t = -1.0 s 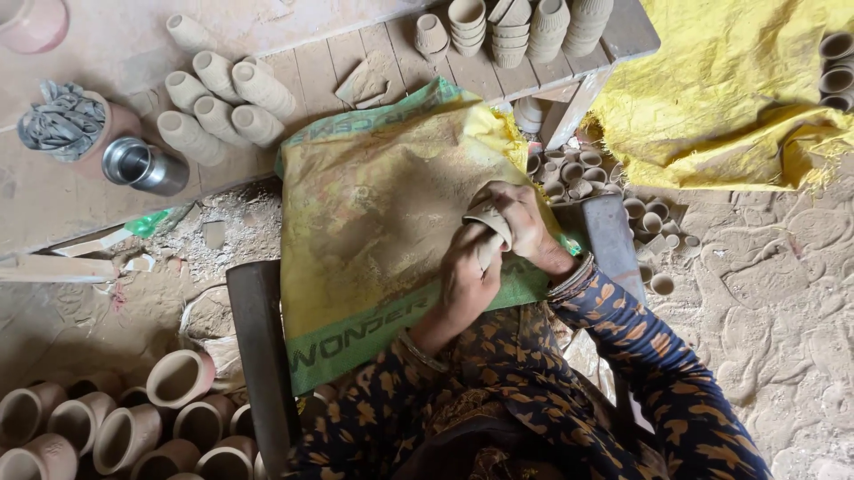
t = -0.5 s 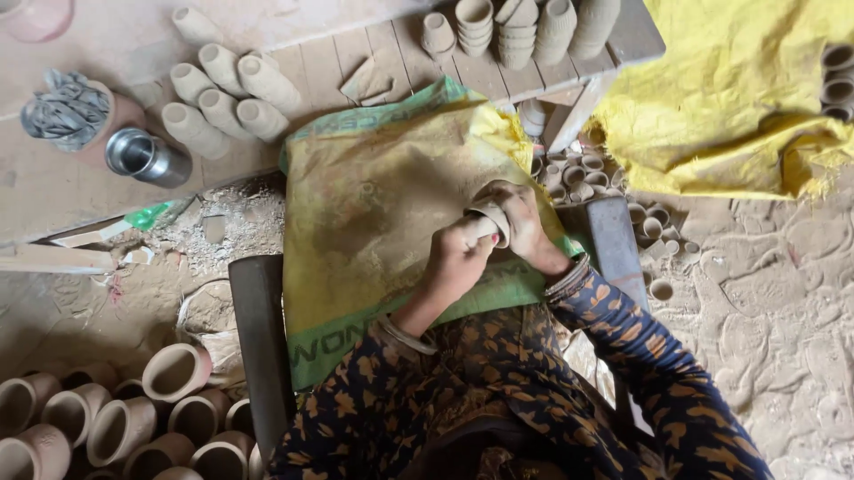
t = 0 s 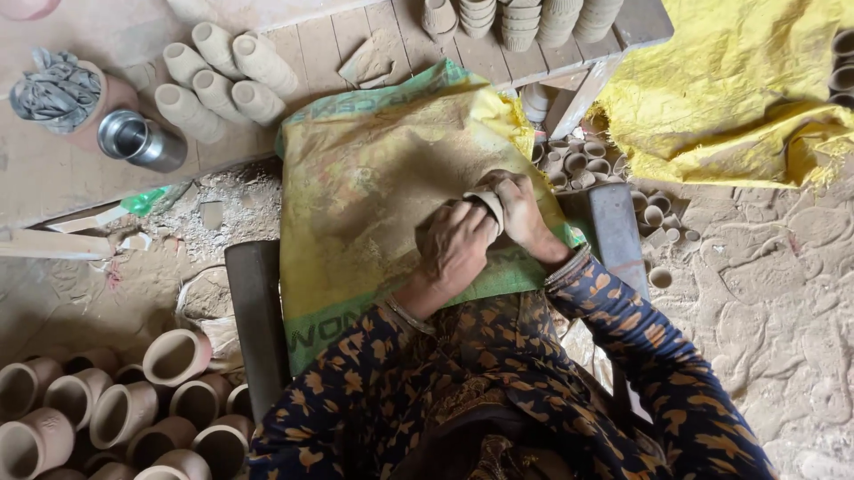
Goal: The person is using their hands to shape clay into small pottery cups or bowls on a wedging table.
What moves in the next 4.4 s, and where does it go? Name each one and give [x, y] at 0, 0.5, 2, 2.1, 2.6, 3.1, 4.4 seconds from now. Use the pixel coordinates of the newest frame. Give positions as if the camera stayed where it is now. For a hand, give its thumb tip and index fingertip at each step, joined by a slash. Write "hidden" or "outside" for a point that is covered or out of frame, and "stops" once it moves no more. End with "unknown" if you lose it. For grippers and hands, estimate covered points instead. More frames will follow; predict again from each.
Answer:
folded beige sanding cloth: [467, 220] [443, 211] [445, 256] [457, 228] [465, 246] [466, 232] [470, 239]
left hand: [491, 227]/[490, 214] [483, 226]/[483, 214] [456, 246]/[465, 226] [470, 243]/[474, 223] [485, 239]/[490, 234] [483, 239]/[486, 237] [484, 241]/[491, 232]
right hand: [487, 188]/[476, 186] [483, 196]/[476, 184] [503, 174]/[473, 195] [497, 178]/[467, 197] [491, 197]/[471, 202] [474, 205]/[469, 200] [486, 208]/[468, 201]

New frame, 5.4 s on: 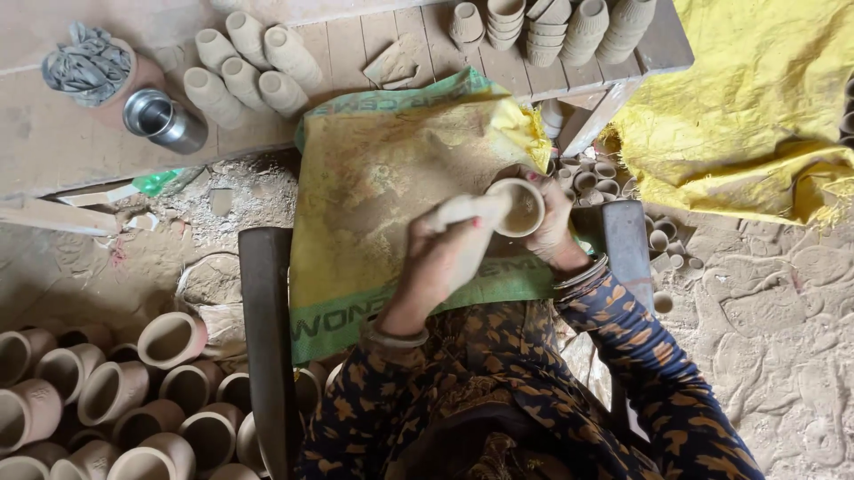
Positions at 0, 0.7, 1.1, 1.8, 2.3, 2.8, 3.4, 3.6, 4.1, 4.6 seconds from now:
small unfired clay cup: [515, 207] [525, 200] [520, 199] [505, 219] [499, 223] [513, 209] [549, 199] [536, 195] [507, 213] [485, 220]
folded beige sanding cloth: [466, 220] [439, 231] [428, 226] [451, 223] [455, 216] [413, 227] [453, 256] [449, 254] [470, 239] [477, 223]
left hand: [476, 226]/[482, 224] [452, 238]/[458, 214] [440, 229]/[444, 207] [499, 248]/[496, 225] [493, 244]/[490, 226] [418, 235]/[418, 214] [461, 256]/[469, 231] [456, 255]/[463, 230] [495, 240]/[484, 197] [467, 192]/[472, 162]
right hand: [507, 199]/[499, 188] [539, 166]/[509, 184] [534, 156]/[496, 180] [509, 189]/[486, 203] [497, 201]/[488, 194] [536, 175]/[496, 186] [566, 170]/[521, 194] [557, 163]/[507, 182] [517, 185]/[489, 188] [489, 196]/[495, 178]

